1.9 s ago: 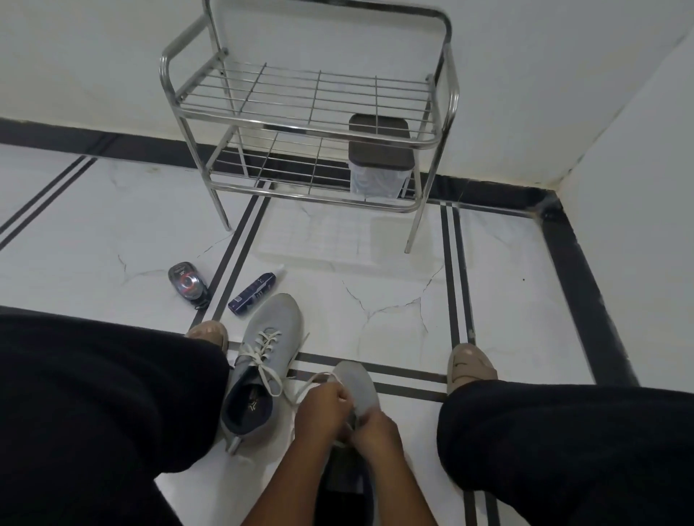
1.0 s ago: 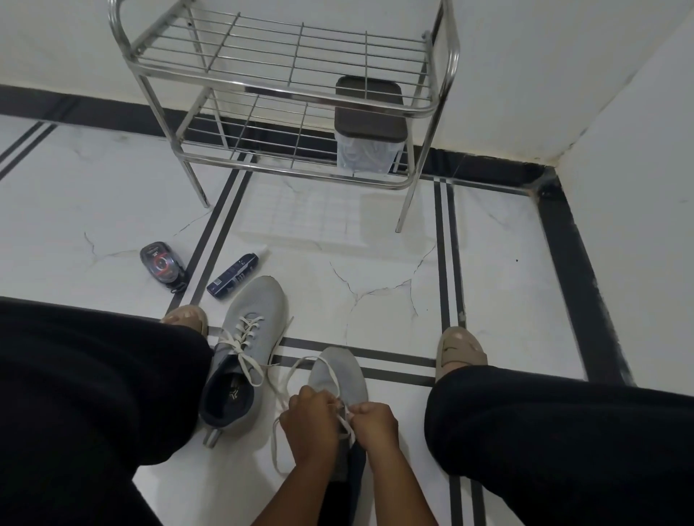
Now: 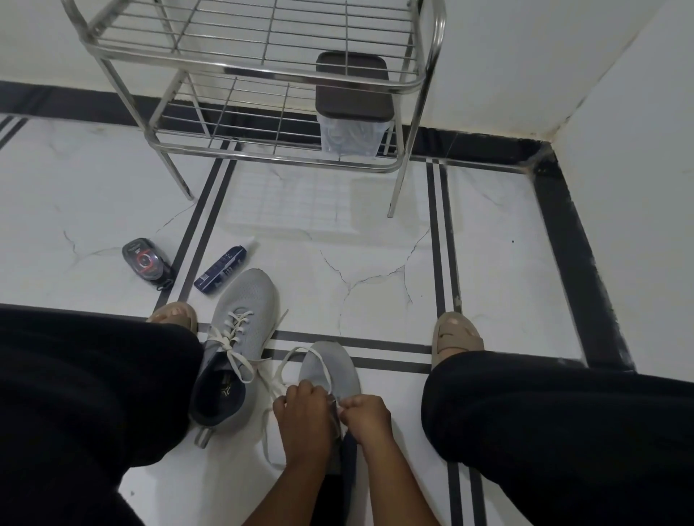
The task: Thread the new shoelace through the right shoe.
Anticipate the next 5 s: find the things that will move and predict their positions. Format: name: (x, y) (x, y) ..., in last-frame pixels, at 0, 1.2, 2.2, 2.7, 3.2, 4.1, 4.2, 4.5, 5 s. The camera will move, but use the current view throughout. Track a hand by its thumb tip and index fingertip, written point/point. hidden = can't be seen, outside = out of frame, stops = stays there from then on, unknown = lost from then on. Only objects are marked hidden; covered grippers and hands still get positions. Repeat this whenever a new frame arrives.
grey right sneaker: (335, 425) (342, 427) (336, 430) (337, 430) (346, 443) (328, 450) (327, 452) (326, 451) (321, 445)
loose white shoelace: (324, 371) (338, 376) (334, 379) (342, 379) (362, 404) (340, 406) (343, 400) (341, 398) (340, 381)
left hand: (329, 414)/(328, 409) (330, 402)/(333, 402) (324, 404)/(329, 402) (327, 400)/(337, 396) (355, 418)/(315, 389) (313, 413)/(308, 376) (312, 413)/(310, 384) (305, 415)/(297, 386) (301, 406)/(284, 382)
right hand: (339, 409)/(338, 405) (342, 418)/(336, 414) (335, 415)/(338, 409) (354, 402)/(341, 397) (449, 343)/(440, 338) (345, 413)/(344, 422) (341, 409)/(341, 416) (373, 390)/(367, 395) (351, 376)/(355, 394)

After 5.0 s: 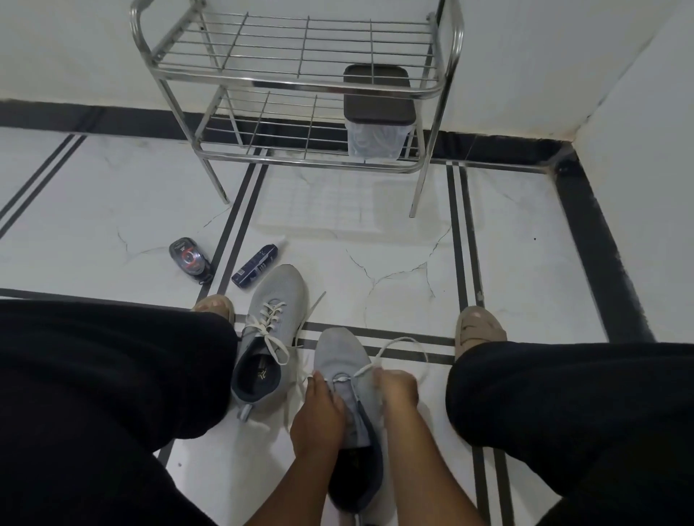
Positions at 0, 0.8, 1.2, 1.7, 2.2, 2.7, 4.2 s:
grey right sneaker: (352, 419) (351, 418) (352, 419) (354, 435) stops
loose white shoelace: (367, 369) (371, 371) (371, 373) (371, 378) (396, 300) (382, 232) (387, 120)
left hand: (331, 389)/(314, 368) (337, 394)/(316, 364) (335, 384)/(323, 367) (333, 309)/(338, 297) (352, 165)/(353, 157) (344, 58)/(349, 58) outside
right hand: (377, 363)/(381, 381) (362, 379)/(361, 387) (369, 379)/(366, 384) (376, 321)/(373, 309) (394, 133)/(396, 143) (390, 11)/(395, 15) outside

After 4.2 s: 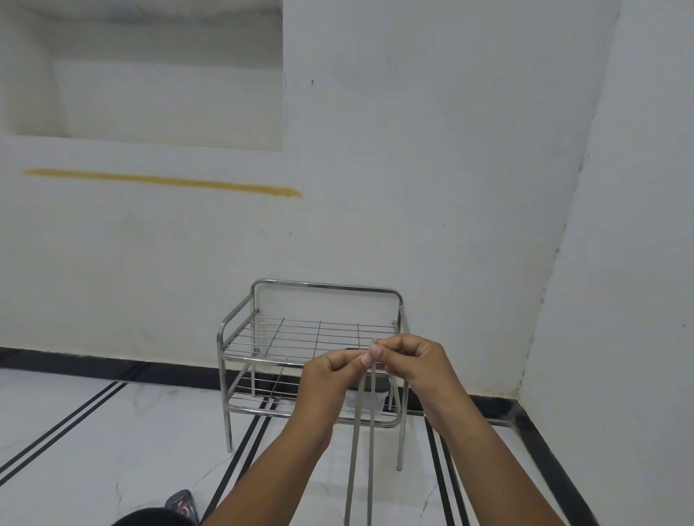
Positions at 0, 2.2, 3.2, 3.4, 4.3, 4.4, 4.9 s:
loose white shoelace: (364, 423) outside outside outside outside stops
left hand: (373, 353)/(376, 350) outside outside outside outside outside outside
right hand: (371, 347)/(369, 349) outside outside outside outside outside outside

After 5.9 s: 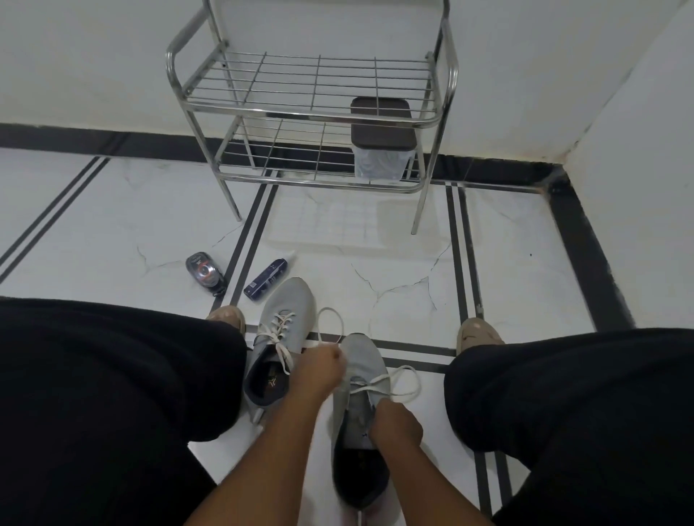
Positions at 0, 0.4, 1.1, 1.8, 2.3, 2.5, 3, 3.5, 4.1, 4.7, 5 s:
loose white shoelace: (367, 386) (369, 382) (358, 384) (345, 387) (345, 389) (344, 388) (347, 386) (348, 384) (350, 383) (357, 344) (368, 352)
left hand: (339, 356)/(341, 366) (324, 343)/(341, 346) (328, 374)/(328, 374) (319, 388)/(323, 398) (303, 409)/(296, 402) (310, 413)/(304, 394) (329, 387)/(327, 390) (331, 377)/(335, 377) (366, 322)/(375, 337) (319, 380)/(317, 384) (322, 350)/(328, 341)
right hand: (379, 422)/(381, 417) (378, 414)/(381, 410) (377, 412)/(382, 412) (381, 414)/(389, 411) (385, 409)/(398, 403) (373, 404)/(383, 393) (383, 394)/(379, 390) (375, 398)/(375, 397) (389, 317)/(366, 331) (415, 291)/(407, 278) (402, 283)/(399, 268)

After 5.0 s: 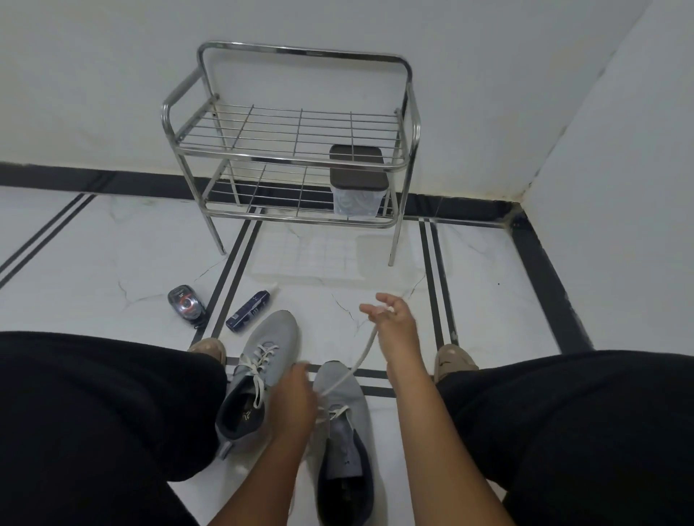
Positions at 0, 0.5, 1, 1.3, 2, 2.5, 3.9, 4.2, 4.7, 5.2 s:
loose white shoelace: (347, 377) (350, 345) (340, 363) (347, 365) (341, 411) (347, 413) (351, 415) (341, 416) (334, 420) (345, 408)
left hand: (303, 378)/(309, 368) (340, 347)/(347, 355) (326, 347)/(335, 342) (339, 359)/(348, 363) (335, 411)/(334, 422) (332, 415)/(339, 424) (345, 414)/(349, 409) (334, 421)/(310, 409) (326, 435)/(309, 419) (309, 422)/(301, 418)
right hand: (376, 309)/(374, 295) (372, 323)/(386, 312) (356, 354)/(359, 341) (348, 353)/(357, 346) (353, 431)/(355, 428) (357, 424)/(353, 425) (357, 417)/(355, 420) (377, 403)/(369, 404) (346, 422)/(352, 431) (419, 345)/(417, 353)

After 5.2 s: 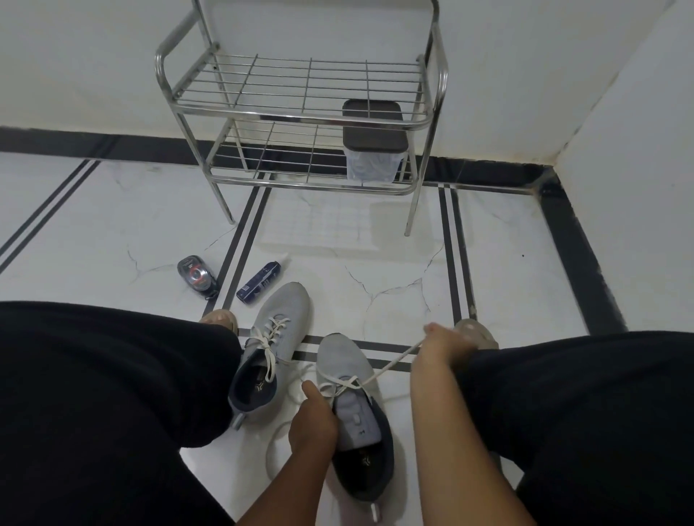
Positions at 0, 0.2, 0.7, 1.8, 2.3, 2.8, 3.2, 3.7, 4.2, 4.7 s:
loose white shoelace: (359, 384) (355, 378) (343, 382) (343, 382) (347, 383) (339, 385) (334, 391) (348, 391) (353, 383) (350, 380)
left hand: (322, 396)/(314, 392) (321, 395)/(313, 389) (318, 405)/(312, 402) (317, 382)/(316, 388) (324, 379)/(303, 378) (330, 401)/(333, 402) (333, 403)/(334, 402) (322, 398)/(320, 401) (328, 380)/(325, 384) (320, 366)/(309, 370)
right hand: (438, 322)/(435, 330) (459, 285)/(451, 278) (380, 379)/(383, 376) (365, 383)/(360, 378) (390, 373)/(398, 374) (359, 387)/(348, 388) (356, 394)/(348, 392) (367, 408)/(372, 393) (371, 417)/(379, 402) (370, 413)/(383, 404)

